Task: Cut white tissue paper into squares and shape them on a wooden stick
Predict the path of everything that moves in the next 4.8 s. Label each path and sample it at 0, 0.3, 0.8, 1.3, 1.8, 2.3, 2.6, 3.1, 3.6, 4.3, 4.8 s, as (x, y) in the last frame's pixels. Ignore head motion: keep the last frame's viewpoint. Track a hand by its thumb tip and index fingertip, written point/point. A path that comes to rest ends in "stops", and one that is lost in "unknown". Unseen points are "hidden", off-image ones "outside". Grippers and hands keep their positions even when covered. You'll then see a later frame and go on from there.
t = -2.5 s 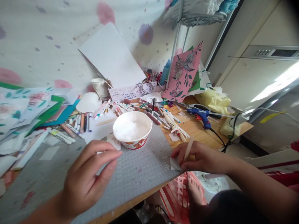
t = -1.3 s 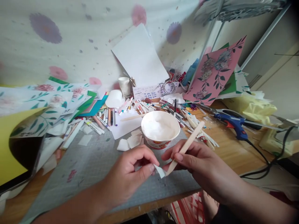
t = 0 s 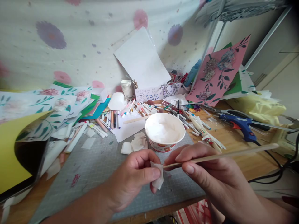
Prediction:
flat wooden stick: (217, 156) (221, 163) (217, 167) (218, 168) (219, 167) (218, 168) (217, 167) (217, 168) (218, 167) (221, 167) (222, 165)
left hand: (163, 171)/(159, 171) (163, 172)/(158, 173) (163, 164)/(159, 171) (162, 164)/(159, 170) (163, 164)/(159, 169) (163, 165)/(159, 171) (163, 164)/(158, 169) (163, 165)/(159, 170) (164, 167)/(160, 171) (167, 169)/(163, 173) (155, 160)/(153, 164)
right hand: (184, 168)/(178, 168) (186, 172)/(181, 173) (182, 175)/(177, 175) (181, 175)/(176, 174) (180, 175)/(176, 175) (180, 174)/(176, 174) (180, 174)/(174, 174) (180, 174)/(174, 174) (181, 173)/(175, 174) (184, 174)/(179, 177) (183, 173)/(177, 175)

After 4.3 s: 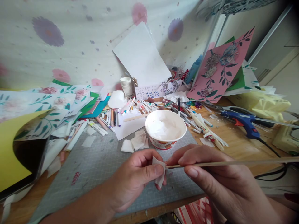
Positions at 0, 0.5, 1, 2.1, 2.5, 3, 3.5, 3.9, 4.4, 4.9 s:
flat wooden stick: (224, 164) (225, 161) (223, 165) (218, 162) (219, 157) (234, 125) (210, 116) (226, 126) (242, 144) (234, 153)
white tissue square: (159, 171) (160, 171) (161, 169) (160, 165) (160, 164) (157, 148) (150, 138) (145, 143) hidden hidden
white tissue square: hidden hidden hidden hidden hidden hidden hidden hidden (136, 143) (129, 146)
left hand: (168, 166)/(164, 170) (155, 157)/(153, 161) (161, 170)/(157, 174) (157, 164)/(155, 169) (156, 162)/(152, 168) (149, 150)/(148, 158) (146, 141)/(146, 147) (152, 124)/(155, 123) (134, 147)/(139, 143) (131, 135)/(132, 138)
right hand: (185, 171)/(180, 174) (185, 170)/(177, 172) (180, 172)/(173, 173) (179, 167)/(171, 170) (180, 163)/(173, 165) (191, 129)/(183, 130) (185, 121)/(183, 124) (195, 127)/(190, 130) (206, 147)/(200, 148) (207, 158)/(201, 153)

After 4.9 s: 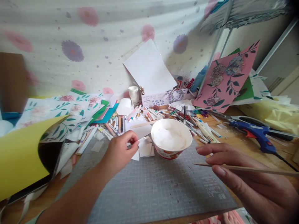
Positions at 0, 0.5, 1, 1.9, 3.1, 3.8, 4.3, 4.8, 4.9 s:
flat wooden stick: (243, 169) (238, 184) (220, 168) (218, 177) (211, 173) (220, 184) (221, 188) stops
white tissue square: (135, 153) (166, 177) (166, 179) (171, 181) (156, 165) (157, 172) (157, 170) stops
left hand: (138, 142)/(139, 145) (161, 168)/(160, 170) (163, 169)/(159, 169) (170, 185)/(167, 181) (157, 164)/(157, 166) (164, 172)/(160, 174) (162, 168)/(160, 176) (163, 166)/(162, 175) (163, 165)/(162, 175)
right hand: (214, 172)/(207, 166) (197, 183)/(194, 186) (194, 175)/(189, 181) (184, 181)/(179, 188) (180, 173)/(174, 175) (182, 183)/(176, 184) (182, 186)/(174, 184) (183, 184)/(175, 180) (184, 184)/(176, 179)

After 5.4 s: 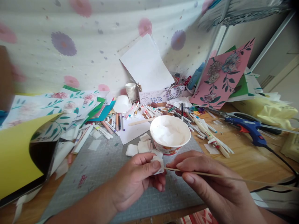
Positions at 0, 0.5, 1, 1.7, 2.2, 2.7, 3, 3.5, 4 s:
flat wooden stick: (222, 177) (225, 175) (225, 175) (227, 176) (224, 173) (215, 169) (230, 161) (261, 155) (257, 160)
white tissue square: (158, 165) (160, 168) (160, 169) (161, 172) (163, 173) (162, 173) (166, 160) (188, 160) (189, 162)
left hand: (164, 161)/(163, 171) (166, 165)/(165, 176) (166, 164)/(167, 176) (166, 165)/(171, 181) (165, 172)/(157, 174) (160, 167)/(159, 173) (154, 152)/(153, 159) (156, 126)/(156, 129) (185, 159)/(181, 163)
right hand: (184, 175)/(177, 172) (184, 176)/(179, 175) (184, 175)/(178, 175) (184, 176)/(175, 176) (183, 175)/(177, 181) (180, 173)/(174, 179) (191, 165)/(186, 171) (212, 155)/(206, 156) (208, 163)/(202, 161)

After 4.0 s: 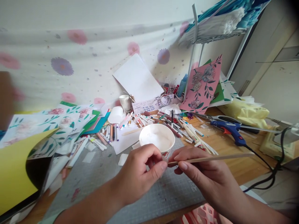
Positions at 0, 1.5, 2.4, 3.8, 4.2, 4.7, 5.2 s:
flat wooden stick: (210, 159) (207, 147) (212, 154) (188, 161) (189, 161) (191, 162) (196, 163)
white tissue square: (165, 166) (150, 163) (164, 173) (151, 180) (151, 180) (152, 180) (157, 183)
left hand: (164, 163)/(162, 167) (154, 148)/(153, 154) (159, 169)/(160, 152) (155, 170)/(154, 179) (156, 171)/(154, 179) (157, 172)/(156, 179) (161, 179)/(160, 183)
right hand: (179, 165)/(172, 164) (180, 151)/(176, 152) (185, 162)/(181, 165) (170, 173)/(165, 174) (170, 173)/(164, 174) (169, 173)/(162, 173) (170, 173)/(165, 176)

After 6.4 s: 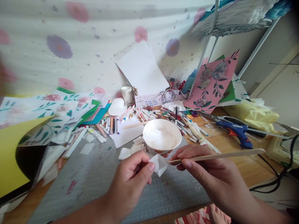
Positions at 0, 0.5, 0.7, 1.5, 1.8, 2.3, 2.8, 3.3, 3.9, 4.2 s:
flat wooden stick: (215, 156) (217, 135) (198, 133) (235, 154) (230, 166) (224, 178) (218, 175) (195, 183) (176, 176) (200, 165)
white tissue square: (159, 165) (147, 146) (146, 142) hidden hidden hidden hidden hidden hidden hidden
white tissue square: (149, 159) (149, 159) (149, 159) (149, 159) (149, 161) (149, 162) (151, 169) (156, 167) (155, 159) (159, 165)
left hand: (156, 162)/(151, 174) (142, 148)/(141, 159) (143, 143)/(142, 151) (134, 144)/(137, 145) (148, 164)/(150, 157) (148, 168)/(149, 164) (147, 161)/(149, 165) (152, 162)/(152, 167) (150, 157)/(149, 162) (153, 161)/(153, 164)
right hand: (183, 162)/(177, 165) (185, 138)/(179, 137) (178, 134)/(174, 135) (199, 150)/(192, 148) (202, 165)/(195, 162) (189, 178)/(184, 180) (186, 176)/(181, 179) (171, 190)/(165, 192) (163, 185)/(161, 191) (178, 172)/(176, 177)

